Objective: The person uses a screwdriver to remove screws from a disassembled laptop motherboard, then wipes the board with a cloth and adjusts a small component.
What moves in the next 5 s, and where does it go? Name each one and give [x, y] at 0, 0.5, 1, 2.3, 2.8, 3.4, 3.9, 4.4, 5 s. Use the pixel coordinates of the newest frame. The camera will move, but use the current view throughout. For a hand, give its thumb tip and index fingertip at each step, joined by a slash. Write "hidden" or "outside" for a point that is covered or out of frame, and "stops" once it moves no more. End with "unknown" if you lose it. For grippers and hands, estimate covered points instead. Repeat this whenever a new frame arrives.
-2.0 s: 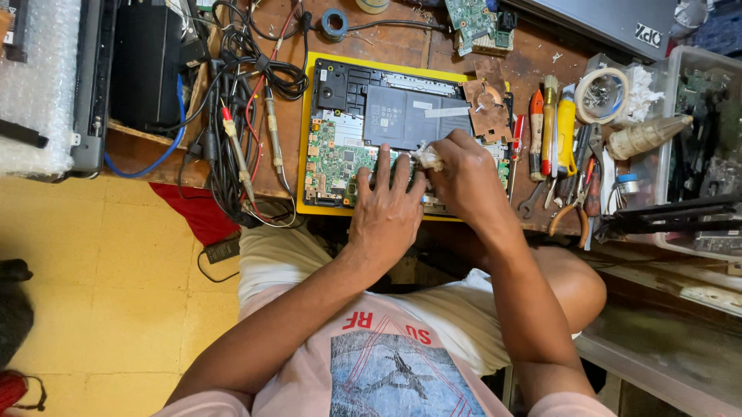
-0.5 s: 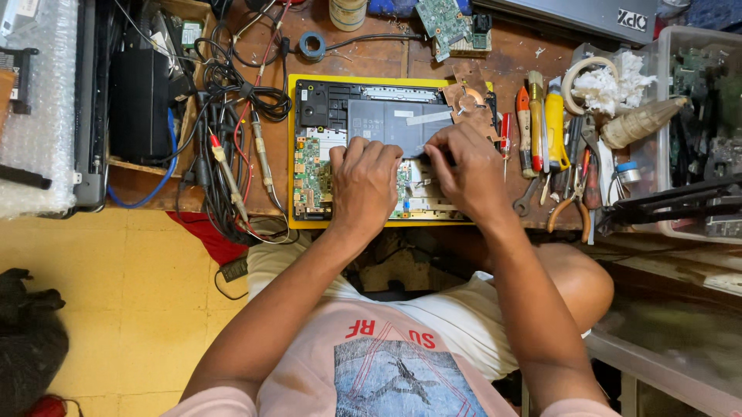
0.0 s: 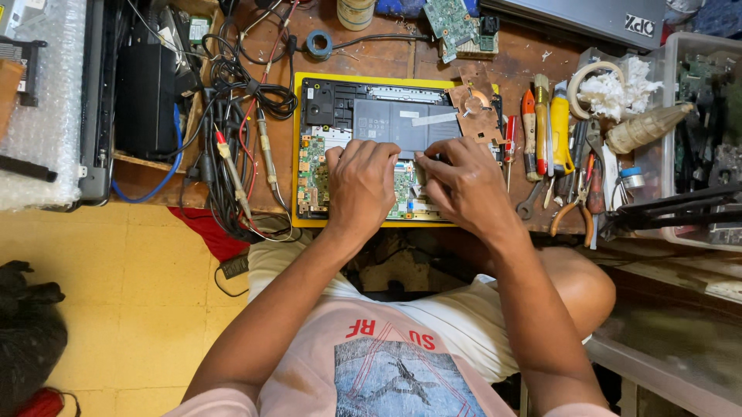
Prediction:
left hand: [391, 155]/[398, 152] [391, 157]/[397, 153] [392, 162]/[397, 157] [380, 141]/[412, 155] [337, 87]/[351, 51] [309, 146]/[309, 129] [378, 181]/[384, 178] [414, 205]/[420, 191] [422, 237]/[433, 228]
right hand: [427, 170]/[422, 169] [412, 160]/[412, 162] [420, 164]/[419, 161] [628, 103]/[609, 106] [474, 143]/[472, 144] [446, 173]/[454, 177] [439, 168]/[439, 166] [465, 153]/[471, 150] [454, 193]/[454, 188]

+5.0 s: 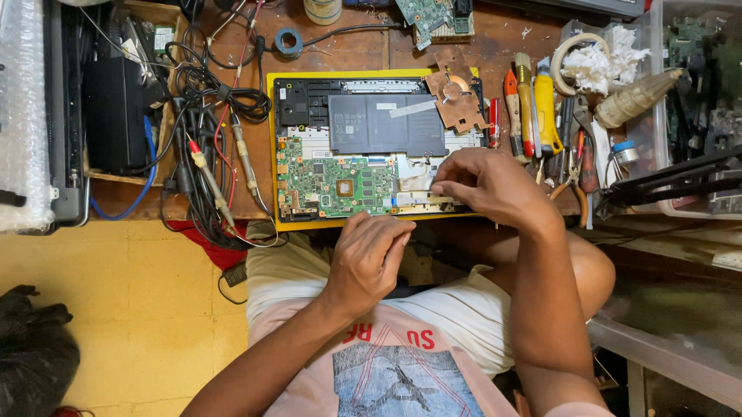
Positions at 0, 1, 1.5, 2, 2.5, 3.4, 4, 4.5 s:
left hand: [408, 235]/[418, 224] [377, 210]/[383, 199] [383, 223]/[381, 202] [385, 230]/[371, 202] [379, 234]/[383, 213] [389, 237]/[392, 210] stops
right hand: [439, 187]/[439, 182] [407, 208]/[403, 200] [407, 208]/[406, 199] [403, 210]/[404, 200] [401, 208]/[396, 201] stops

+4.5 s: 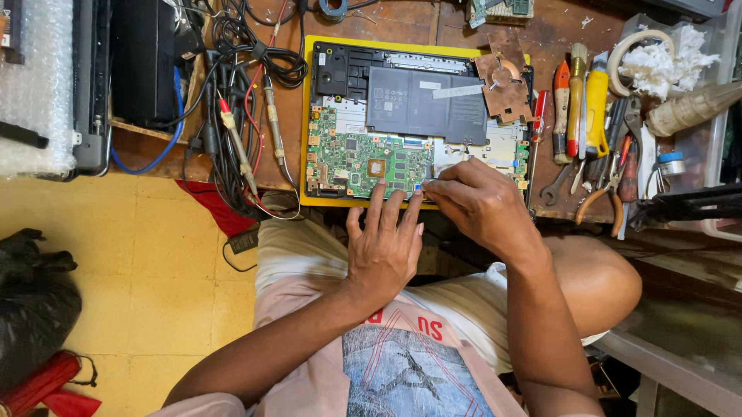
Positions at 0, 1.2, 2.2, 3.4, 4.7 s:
white ribbon cable with blue tip: [429, 188] [431, 189] [443, 184] [431, 189] [431, 189]
right hand: [432, 192]/[428, 191] [438, 195]/[433, 189] [442, 192]/[447, 172] [436, 193]/[431, 188] [433, 191]/[428, 187]

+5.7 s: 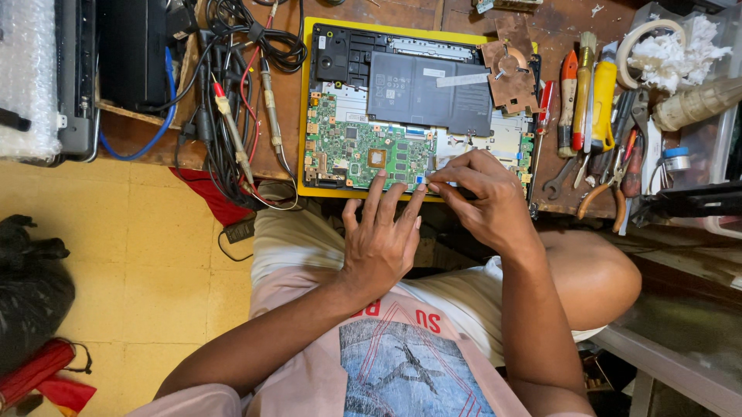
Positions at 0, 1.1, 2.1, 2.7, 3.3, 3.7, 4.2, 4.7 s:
white ribbon cable with blue tip: [432, 181] [436, 182] [474, 182] [480, 177] [486, 164] [466, 162] [442, 177] [441, 176]
left hand: [416, 217]/[425, 188] [416, 217]/[422, 189] [459, 182]/[451, 182] [473, 175]/[463, 177] [470, 164]/[475, 161] [445, 165]/[450, 161] [441, 172]/[441, 156] [406, 170]/[414, 153]
right hand: [433, 182]/[429, 178] [475, 164]/[465, 153] [488, 181]/[492, 180] [489, 171]/[500, 182] [505, 162]/[504, 168] [473, 188]/[495, 142] [450, 181]/[451, 176] [444, 181]/[439, 175]

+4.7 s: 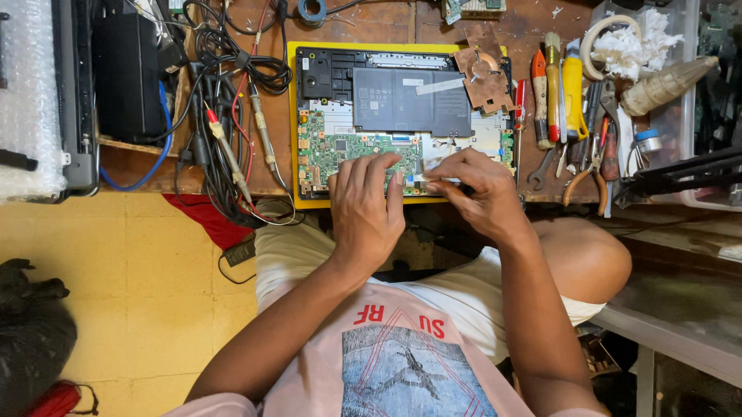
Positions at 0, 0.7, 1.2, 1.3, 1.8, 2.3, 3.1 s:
left hand: [394, 175]/[400, 158] [397, 190]/[401, 174] [397, 190]/[401, 174] [398, 189]/[400, 174] [398, 189]/[400, 176] [398, 202]/[409, 180] [401, 202]/[406, 186]

